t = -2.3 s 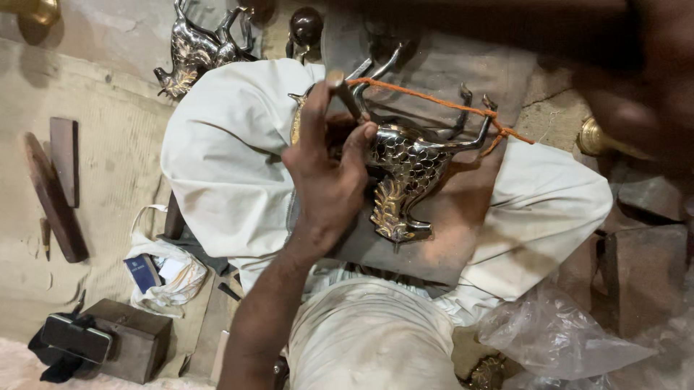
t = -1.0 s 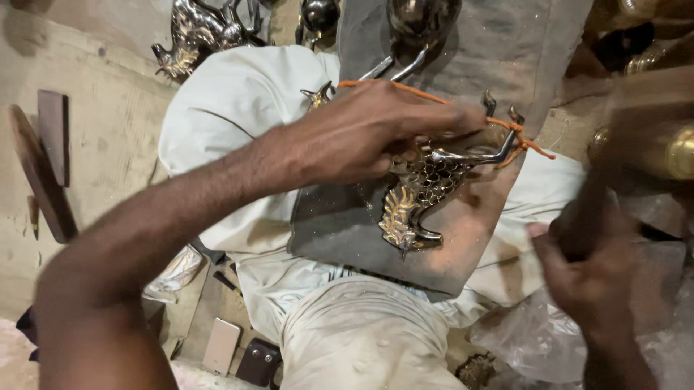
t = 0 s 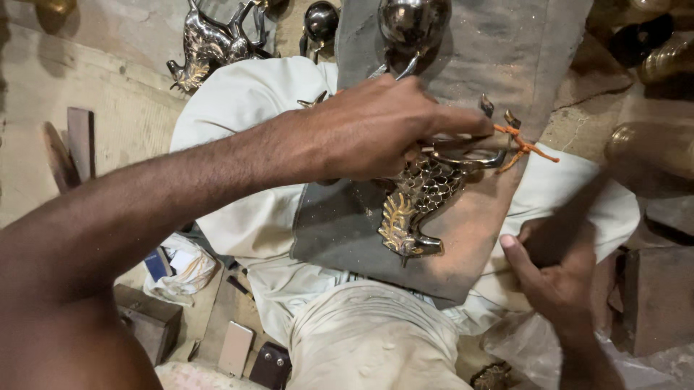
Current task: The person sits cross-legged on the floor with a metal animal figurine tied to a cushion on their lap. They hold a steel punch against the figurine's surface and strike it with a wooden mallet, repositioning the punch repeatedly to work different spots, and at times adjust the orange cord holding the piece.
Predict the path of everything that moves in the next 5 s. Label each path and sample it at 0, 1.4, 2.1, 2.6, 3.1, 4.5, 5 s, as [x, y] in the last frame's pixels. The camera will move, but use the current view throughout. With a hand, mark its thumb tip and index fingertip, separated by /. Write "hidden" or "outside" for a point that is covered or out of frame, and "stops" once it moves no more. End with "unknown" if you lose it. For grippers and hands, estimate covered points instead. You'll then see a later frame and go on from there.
steel punch: [477, 143] [364, 72] [395, 61] [415, 85] [439, 98] [467, 108] [282, 91]
dark wooden mallet stick: [591, 200] hidden outside [533, 8] [528, 78] [555, 142] [577, 163]
left hand: [427, 151]/[487, 129] [389, 117]/[360, 45] [394, 121]/[383, 48] [406, 129]/[414, 55] [413, 139]/[441, 72] [416, 122]/[469, 89] [305, 141]/[284, 79]
right hand: [509, 244]/[549, 221] outside [610, 93]/[597, 14] [625, 106]/[597, 48] [579, 132]/[585, 78] [552, 221]/[594, 179] [525, 227]/[553, 212]

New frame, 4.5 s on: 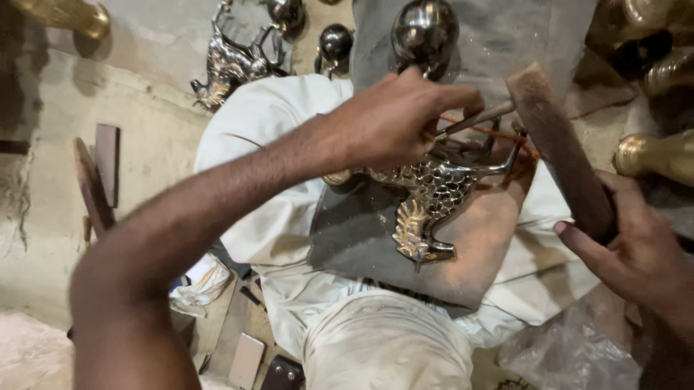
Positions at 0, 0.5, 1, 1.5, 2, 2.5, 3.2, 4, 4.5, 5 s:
steel punch: [477, 118] [305, 104] [270, 130] [276, 154] [283, 157] [289, 156] [286, 131] [280, 110] [262, 107] [305, 131]
dark wooden mallet stick: [562, 152] [585, 172] [500, 296] [500, 296] [500, 296] [500, 296] [500, 296] [500, 296] hidden hidden
metal horse figurine with gold mane: [425, 177] [425, 177] [425, 177] [425, 177] [425, 177] [425, 177] [403, 169] [390, 170] [380, 172] [377, 176]
orange cord: [493, 132] [493, 132] [493, 132] [450, 140] [453, 137] [466, 135] [436, 126] [416, 134] [411, 161] [411, 161]
left hand: [428, 132]/[479, 101] [325, 149]/[306, 94] [298, 160]/[274, 119] [303, 183]/[287, 148] [310, 179]/[292, 143] [314, 183]/[301, 148] [316, 156]/[302, 112] [309, 145]/[298, 96] [292, 141]/[274, 98] [333, 157]/[304, 124]
right hand: [563, 227]/[602, 185] [536, 234]/[563, 219] [523, 262]/[538, 244] [529, 165]/[540, 135] [479, 114]/[478, 108] [570, 89]/[553, 101] [490, 137]/[498, 109] [442, 165]/[446, 153] [487, 209]/[499, 192] [465, 233]/[470, 226]

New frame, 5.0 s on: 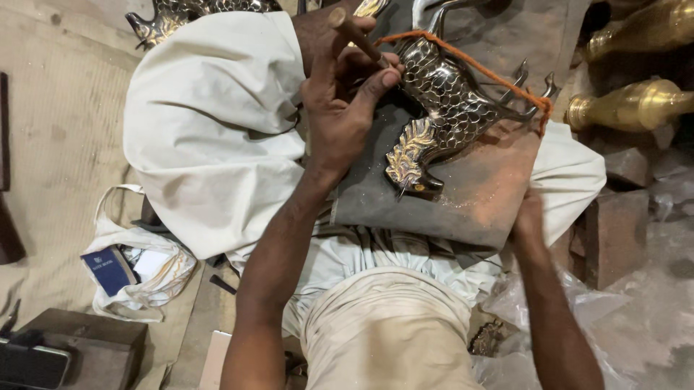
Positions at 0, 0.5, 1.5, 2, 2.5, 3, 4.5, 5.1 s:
steel punch: [361, 40] [367, 53] [382, 46] [390, 43] [375, 62] hidden hidden hidden
dark wooden mallet stick: hidden hidden [563, 119] [572, 34] outside [449, 10] [569, 114] [580, 200]
left hand: [392, 75]/[362, 30] [395, 76]/[362, 31] [393, 115]/[441, 101] [402, 72]/[401, 23] [395, 83]/[394, 47] [406, 79]/[392, 53] [392, 106]/[465, 72] [426, 113]/[491, 124]

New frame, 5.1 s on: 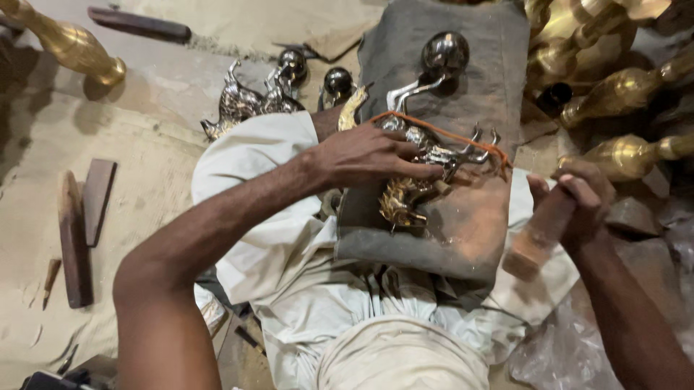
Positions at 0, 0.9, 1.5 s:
dark wooden mallet stick: [542, 227] [456, 112] [381, 119]
left hand: [397, 163]/[443, 166] [376, 146]/[386, 127] [376, 161]/[367, 147]
right hand: [519, 165]/[547, 154] [531, 110]/[527, 77] [478, 76]/[440, 54]

